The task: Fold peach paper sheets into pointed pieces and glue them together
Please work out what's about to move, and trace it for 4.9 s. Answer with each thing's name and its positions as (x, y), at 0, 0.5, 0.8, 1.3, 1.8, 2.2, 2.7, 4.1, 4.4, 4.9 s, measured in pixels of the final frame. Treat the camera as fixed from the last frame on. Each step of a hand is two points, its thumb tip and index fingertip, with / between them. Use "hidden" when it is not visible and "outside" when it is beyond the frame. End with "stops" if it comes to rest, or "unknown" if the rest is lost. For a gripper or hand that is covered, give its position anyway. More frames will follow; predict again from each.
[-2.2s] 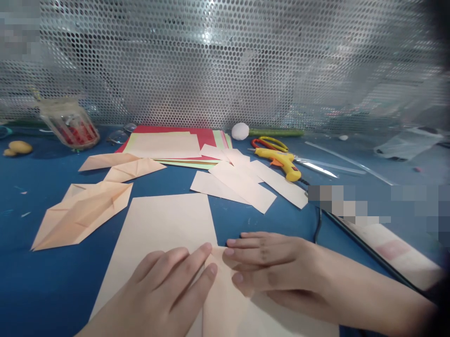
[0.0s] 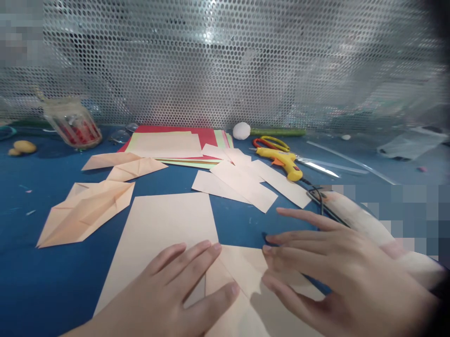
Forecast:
peach paper sheet with folded corners: (246, 300) (239, 299) (226, 297) (225, 297) (225, 300) (224, 298) (225, 296) (225, 298) (225, 301) (225, 302)
left hand: (211, 312)/(231, 289) (203, 305)/(224, 278) (191, 291)/(211, 281) (192, 297)/(212, 277) (186, 295)/(218, 258) (178, 299)/(218, 260) (181, 301)/(217, 258) (184, 297)/(219, 257) (183, 304)/(219, 257) (212, 325)/(224, 253)
right hand: (270, 271)/(274, 289) (248, 294)/(233, 249) (259, 268)/(227, 248) (255, 261)/(228, 254) (253, 254)/(223, 241) (254, 254)/(222, 236) (253, 254)/(232, 253) (256, 274)/(224, 260) (260, 265)/(225, 264) (263, 278)/(227, 258)

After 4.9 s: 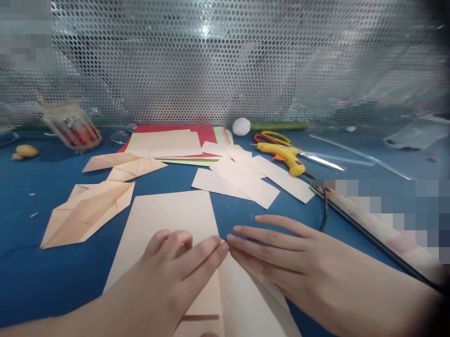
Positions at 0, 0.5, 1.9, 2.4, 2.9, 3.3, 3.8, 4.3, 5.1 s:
peach paper sheet with folded corners: (226, 300) (226, 299) (220, 298) (235, 283) (235, 257) (223, 261) (222, 261) (216, 252) (215, 249)
left hand: (214, 322)/(225, 250) (217, 328)/(224, 249) (194, 292)/(227, 262) (222, 322)/(219, 252) (217, 316)/(208, 265) (204, 323)/(215, 318) (189, 333)/outside (204, 313)/(229, 321) (216, 311)/(234, 312)
right hand: (264, 275)/(228, 255) (264, 275)/(231, 261) (245, 291)/(225, 307) (254, 284)/(245, 290) (267, 295)/(254, 306) (286, 303)/(269, 320) (271, 296)/(277, 317) (263, 269)/(269, 281) (248, 254)/(268, 272)

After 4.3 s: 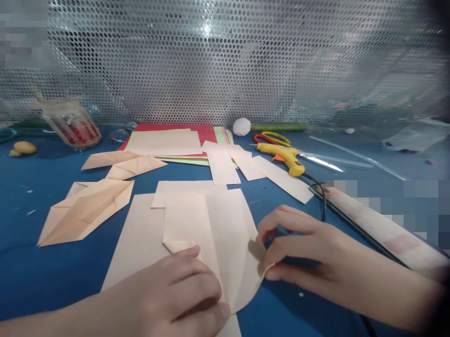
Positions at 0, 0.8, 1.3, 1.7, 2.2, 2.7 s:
left hand: (203, 312)/(228, 320) (216, 309)/(233, 311) (219, 318)/(229, 318) outside/(235, 311) (230, 326)/(246, 317) (222, 321)/(249, 313)
right hand: (262, 268)/(268, 280) (248, 253)/(267, 272) (250, 248)/(264, 270) (253, 247)/(264, 270) (251, 260)/(257, 265) (265, 243)/(262, 251)

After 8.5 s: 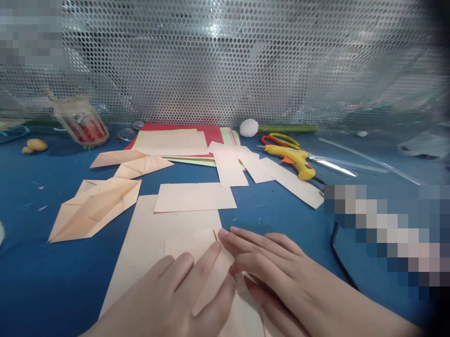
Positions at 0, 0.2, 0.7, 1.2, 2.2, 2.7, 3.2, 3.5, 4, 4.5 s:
peach paper sheet with folded corners: (226, 292) (226, 293) (228, 294) (229, 294) (234, 296) (226, 298) (232, 279) (243, 276) (244, 277) (244, 269)
left hand: (216, 305)/(232, 274) (219, 307)/(233, 276) (218, 319)/(233, 276) (214, 321)/(232, 278) (191, 320)/(233, 283) outside/(226, 260) (192, 261)/(206, 281) (193, 274)/(213, 308) (210, 318)/(233, 328) (217, 335)/(238, 323)
right hand: (249, 276)/(231, 273) (246, 281)/(228, 275) (254, 282)/(236, 283) (259, 277)/(235, 278) (277, 265)/(267, 276) (264, 309)/(253, 307) unknown

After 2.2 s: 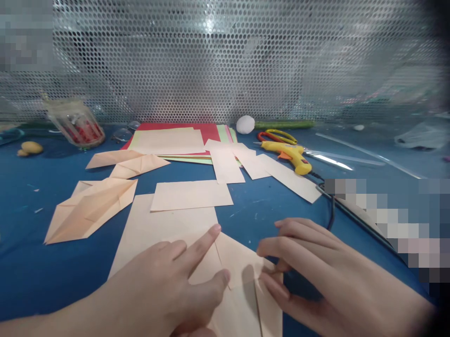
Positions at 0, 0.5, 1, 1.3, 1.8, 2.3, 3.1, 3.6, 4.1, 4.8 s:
peach paper sheet with folded corners: (229, 292) (220, 294) (227, 275) (237, 271) (238, 273) (239, 265) (233, 276) (232, 284) (233, 288) (238, 287)
left hand: (188, 316)/(228, 279) outside/(222, 256) (186, 258)/(201, 277) (187, 271)/(207, 304) (204, 314)/(227, 322) (210, 330)/(233, 317) (211, 319)/(212, 300) (220, 287)/(217, 299) outside/(214, 307) (222, 323)/(208, 322)
right hand: (272, 260)/(262, 271) (257, 303)/(246, 302) unknown

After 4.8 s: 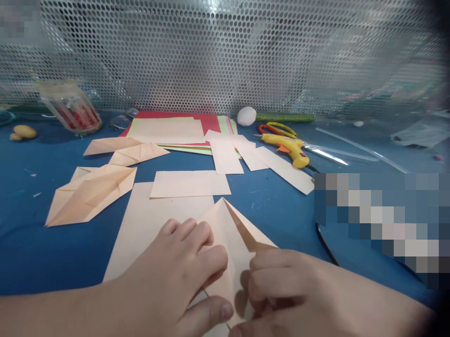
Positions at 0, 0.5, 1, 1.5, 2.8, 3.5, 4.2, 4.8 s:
left hand: (216, 297)/(204, 296) (219, 285)/(209, 290) (221, 294)/(206, 290) (209, 298)/(210, 287) (218, 256)/(223, 246) (219, 320)/(237, 320) (206, 325)/(240, 332) (213, 299)/(241, 304)
right hand: outside outside outside outside outside (267, 254)/(266, 267) unknown

